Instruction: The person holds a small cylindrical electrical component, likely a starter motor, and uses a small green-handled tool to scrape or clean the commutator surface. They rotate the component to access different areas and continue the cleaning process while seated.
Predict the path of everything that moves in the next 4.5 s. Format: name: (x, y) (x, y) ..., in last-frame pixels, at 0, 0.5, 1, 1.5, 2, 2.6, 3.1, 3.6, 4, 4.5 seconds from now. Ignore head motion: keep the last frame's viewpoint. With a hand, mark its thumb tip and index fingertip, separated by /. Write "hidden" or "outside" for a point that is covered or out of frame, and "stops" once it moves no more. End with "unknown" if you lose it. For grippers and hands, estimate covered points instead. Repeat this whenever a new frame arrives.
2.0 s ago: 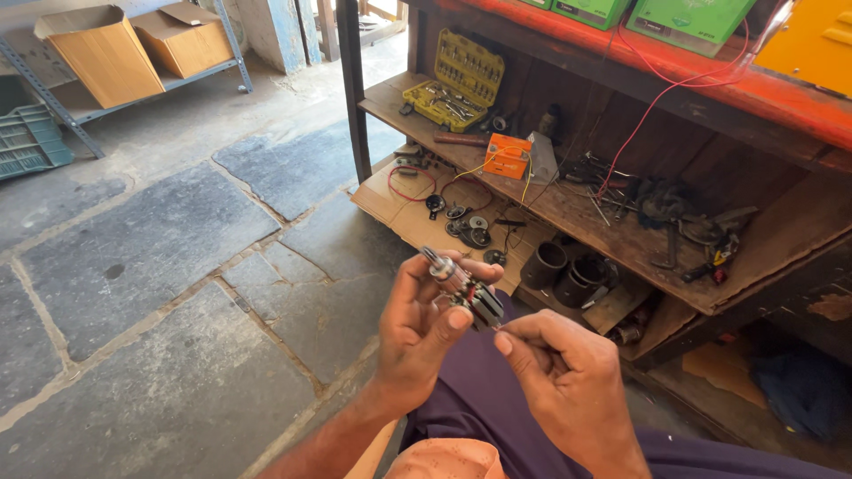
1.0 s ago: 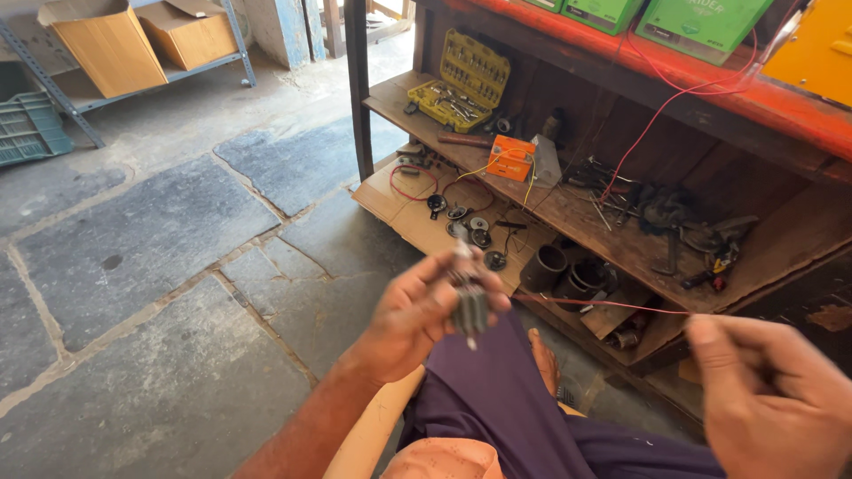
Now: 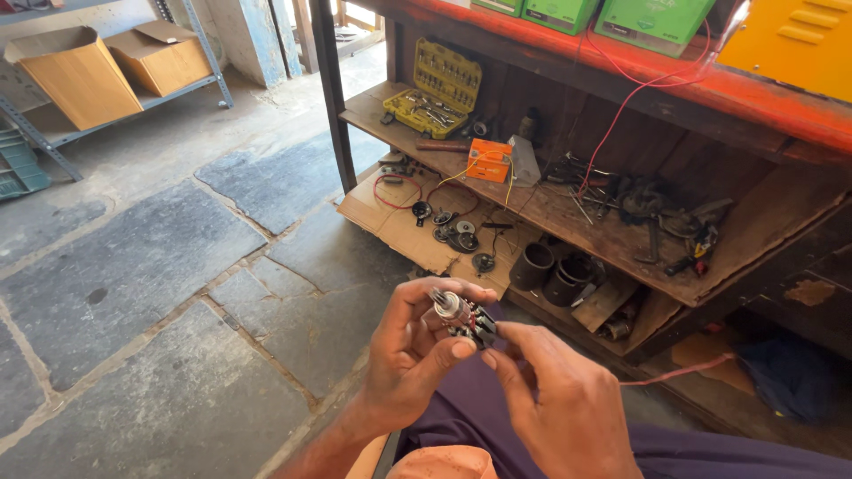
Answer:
small metal motor armature: (465, 319) (481, 349) (417, 282) (493, 340) (466, 294) (472, 320) (476, 329) (417, 272) (474, 317) (434, 275)
thin copper wire: (662, 378) (534, 320) (563, 318) (621, 326) (602, 311) (660, 356) (535, 309) (558, 313) (611, 294) (601, 308)
left hand: (466, 345)/(454, 283) (469, 369)/(476, 304) (394, 285)/(408, 253) (489, 368)/(494, 309) (470, 314)/(468, 267) (485, 347)/(468, 289) (462, 349)/(483, 284) (402, 279)/(406, 242) (458, 331)/(474, 274) (447, 296)/(430, 254)
right hand: (494, 360)/(502, 324) (562, 320)/(562, 307) (622, 335)/(622, 321) (712, 320)/(696, 315) (679, 301)/(683, 292) (499, 344)/(501, 329) (548, 300)/(567, 287) (588, 325)/(615, 309) (689, 310)/(702, 300) (679, 314)/(700, 297)

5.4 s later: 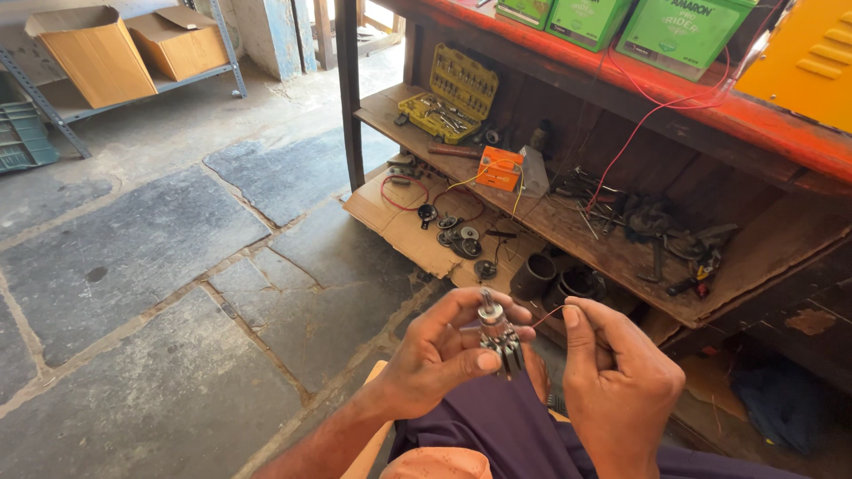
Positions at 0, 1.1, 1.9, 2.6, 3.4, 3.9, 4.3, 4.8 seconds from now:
small metal motor armature: (499, 335) (500, 321) (513, 337) (495, 325) (490, 344) (484, 338) (484, 336) (474, 337)
thin copper wire: (549, 313) (692, 369) (535, 315) (538, 337) (516, 335) (509, 332) (510, 329) (499, 341)
left hand: (493, 356)/(505, 300) (496, 341)/(499, 287) (525, 359)/(515, 302) (497, 346)/(506, 296) (468, 340)/(505, 328) (462, 344)/(500, 329) (471, 357)/(503, 315) (463, 346)/(492, 325)
right hand: (572, 306)/(578, 297) (511, 374)/(502, 366) (566, 317)/(565, 304) (565, 332)/(566, 332) (511, 346)/(520, 330) (506, 339)/(514, 328) (509, 333)/(521, 324) (500, 351)/(512, 343)

